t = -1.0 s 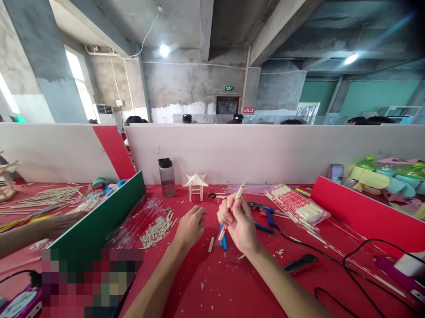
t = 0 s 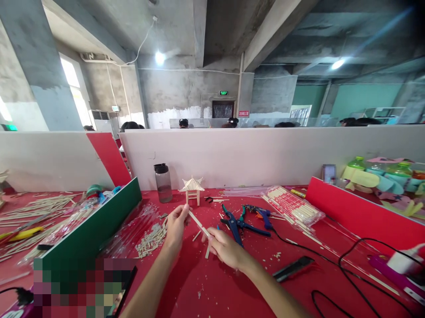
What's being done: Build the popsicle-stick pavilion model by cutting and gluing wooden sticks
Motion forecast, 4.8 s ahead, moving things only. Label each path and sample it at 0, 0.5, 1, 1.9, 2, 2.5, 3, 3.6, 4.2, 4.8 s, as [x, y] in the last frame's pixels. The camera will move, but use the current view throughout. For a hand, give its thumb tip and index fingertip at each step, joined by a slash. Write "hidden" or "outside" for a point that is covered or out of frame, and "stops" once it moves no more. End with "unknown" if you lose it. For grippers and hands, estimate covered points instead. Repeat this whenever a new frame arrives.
long wooden stick: [200, 224] [197, 236] [205, 239] [214, 217] [214, 217] [221, 210] [219, 213] [222, 236] [217, 238] [222, 207]
long wooden stick: [199, 225] [198, 236] [208, 241] [221, 221] [221, 221] [226, 216] [223, 219] [230, 255] [231, 255] [233, 214]
left hand: [187, 206]/[187, 214] [183, 207]/[183, 213] [192, 209]/[192, 217] [192, 217]/[193, 217] [192, 217]/[193, 217] [201, 219]/[203, 220] [203, 216]/[208, 206] [206, 221]/[215, 213] [192, 227]/[202, 213] [211, 229]/[211, 231]
right hand: [206, 236]/[205, 244] [260, 207]/[255, 204] [225, 220]/[222, 222] [214, 227]/[214, 227] [216, 226]/[215, 225] [219, 222]/[220, 219] [218, 226]/[219, 212] [221, 235]/[218, 224] [219, 243]/[216, 234] [219, 224]/[217, 221]

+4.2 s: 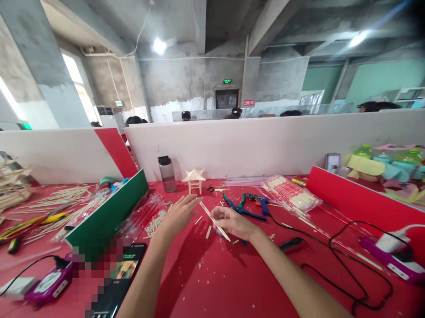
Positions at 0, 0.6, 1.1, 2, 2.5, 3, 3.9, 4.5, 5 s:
long wooden stick: [214, 221] [220, 194] [223, 196] [218, 194] [220, 194] [225, 192] [216, 198] stops
long wooden stick: [214, 222] [220, 194] [192, 214] [199, 201] stops
short flat wooden piece: [209, 232] [209, 232] [209, 232] [209, 232] [209, 232] [209, 232] [209, 230] [204, 221] [208, 215]
short thin wooden piece: [199, 220] [199, 220] [199, 220] [209, 209] [212, 214] [215, 213] hidden hidden [204, 229]
left hand: [193, 211]/[202, 200] [210, 213]/[210, 216] [186, 216]/[189, 216] [213, 214]/[210, 210] [216, 214]/[212, 215] [215, 216]/[219, 209] [209, 237]/[210, 229] [203, 225]/[203, 226] [211, 219]/[207, 216]
right hand: [216, 224]/[214, 217] [217, 209]/[215, 207] [218, 203]/[217, 203] [214, 210]/[214, 204] [214, 209]/[214, 206] [219, 205]/[219, 204] [213, 214]/[214, 214] [212, 215]/[214, 213] [211, 213]/[210, 211]

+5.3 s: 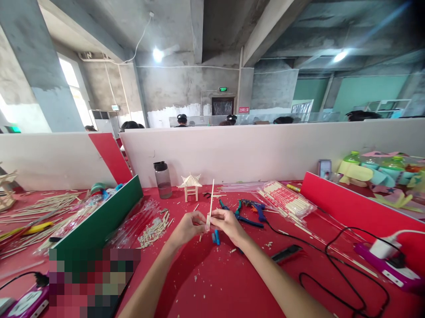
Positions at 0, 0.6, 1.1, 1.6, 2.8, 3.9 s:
long wooden stick: [212, 203] [218, 200] stops
left hand: [211, 227]/[205, 224] [210, 226]/[214, 214] [209, 225]/[214, 216] [209, 225]/[214, 217] [208, 224]/[212, 216] [208, 226]/[214, 220]
right hand: [208, 219]/[209, 217] [213, 213]/[213, 212] stops

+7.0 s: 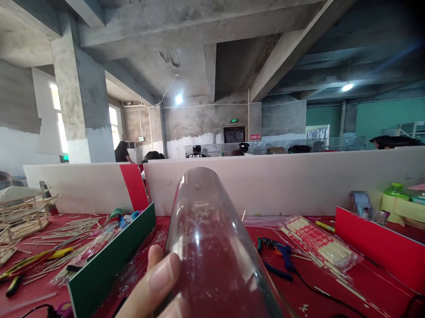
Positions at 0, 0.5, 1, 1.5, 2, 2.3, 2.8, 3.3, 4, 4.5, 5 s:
long wooden stick: hidden [241, 227] [238, 237] [236, 238] [235, 239] [237, 238] [238, 236] [235, 238] stops
clear water bottle with black lid: hidden hidden [174, 224] [174, 205] [178, 210] stops

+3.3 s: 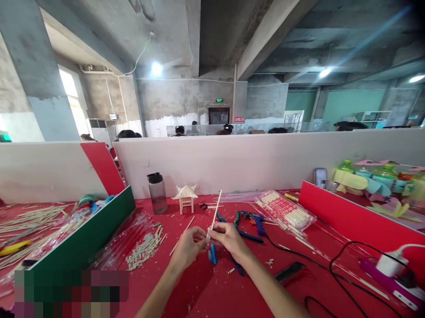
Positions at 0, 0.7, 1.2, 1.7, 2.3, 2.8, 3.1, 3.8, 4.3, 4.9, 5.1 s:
long wooden stick: [215, 215] [214, 216] [214, 215] [214, 215] [210, 215] [207, 214] [203, 212] [200, 213] [202, 213] [204, 215] [205, 215]
short flat wooden piece: [209, 237] [208, 237] [207, 237] [207, 236] [206, 234] [204, 233] [200, 231] [198, 230] [200, 230] stops
blue marker pen: [214, 254] [214, 254] [214, 254] [214, 254] [214, 254] [214, 254] [214, 254] [213, 236] [220, 220] [219, 233] [219, 233]
left hand: [214, 239]/[208, 240] [212, 240]/[208, 243] [213, 240]/[207, 244] [213, 240]/[208, 245] [212, 240]/[206, 241] [209, 237]/[203, 239] [205, 234]/[199, 237] [202, 233]/[197, 236] [205, 233]/[200, 236] [208, 235]/[204, 239] [208, 236]/[203, 239]
right hand: [209, 232]/[210, 234] [208, 232]/[210, 235] [209, 232]/[208, 234] [208, 233]/[208, 235] [207, 231]/[207, 233] [212, 226]/[210, 226] [215, 234]/[213, 234] [216, 243]/[210, 231] [214, 222]/[215, 223] [211, 229]/[211, 231] [210, 229]/[210, 231]

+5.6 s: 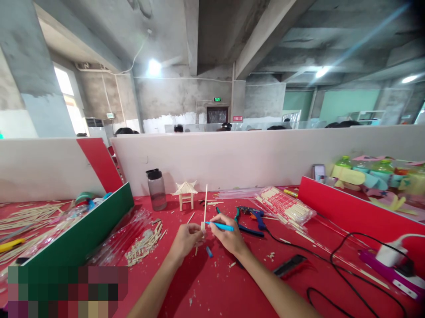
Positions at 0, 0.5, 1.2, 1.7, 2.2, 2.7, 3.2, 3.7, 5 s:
long wooden stick: [205, 210] [205, 210] [195, 205] [202, 208] [206, 210] [204, 208] [197, 204] stops
short flat wooden piece: [203, 227] [202, 227] [194, 221] [199, 224] [202, 227] [201, 224] [196, 221] [198, 220] [200, 220]
blue marker pen: [220, 226] [220, 227] [214, 242] [219, 230] [221, 231] [221, 224] [227, 214] [224, 216] [221, 213]
small blue marker cap: [209, 252] [209, 252] [207, 249] [210, 231] [208, 230] [205, 229] [203, 223] [204, 223] [208, 222]
left hand: [209, 231]/[204, 234] [209, 230]/[204, 234] [200, 223]/[195, 227] [204, 228]/[199, 231] [207, 230]/[202, 233] [206, 228]/[203, 231] [202, 223]/[199, 226] stops
right hand: [211, 224]/[211, 225] [211, 224]/[211, 225] [206, 252]/[206, 243] [212, 233]/[210, 229] [207, 232]/[211, 229] [210, 225]/[211, 222] [218, 212]/[217, 218] [215, 214]/[215, 219] [217, 211]/[215, 212]

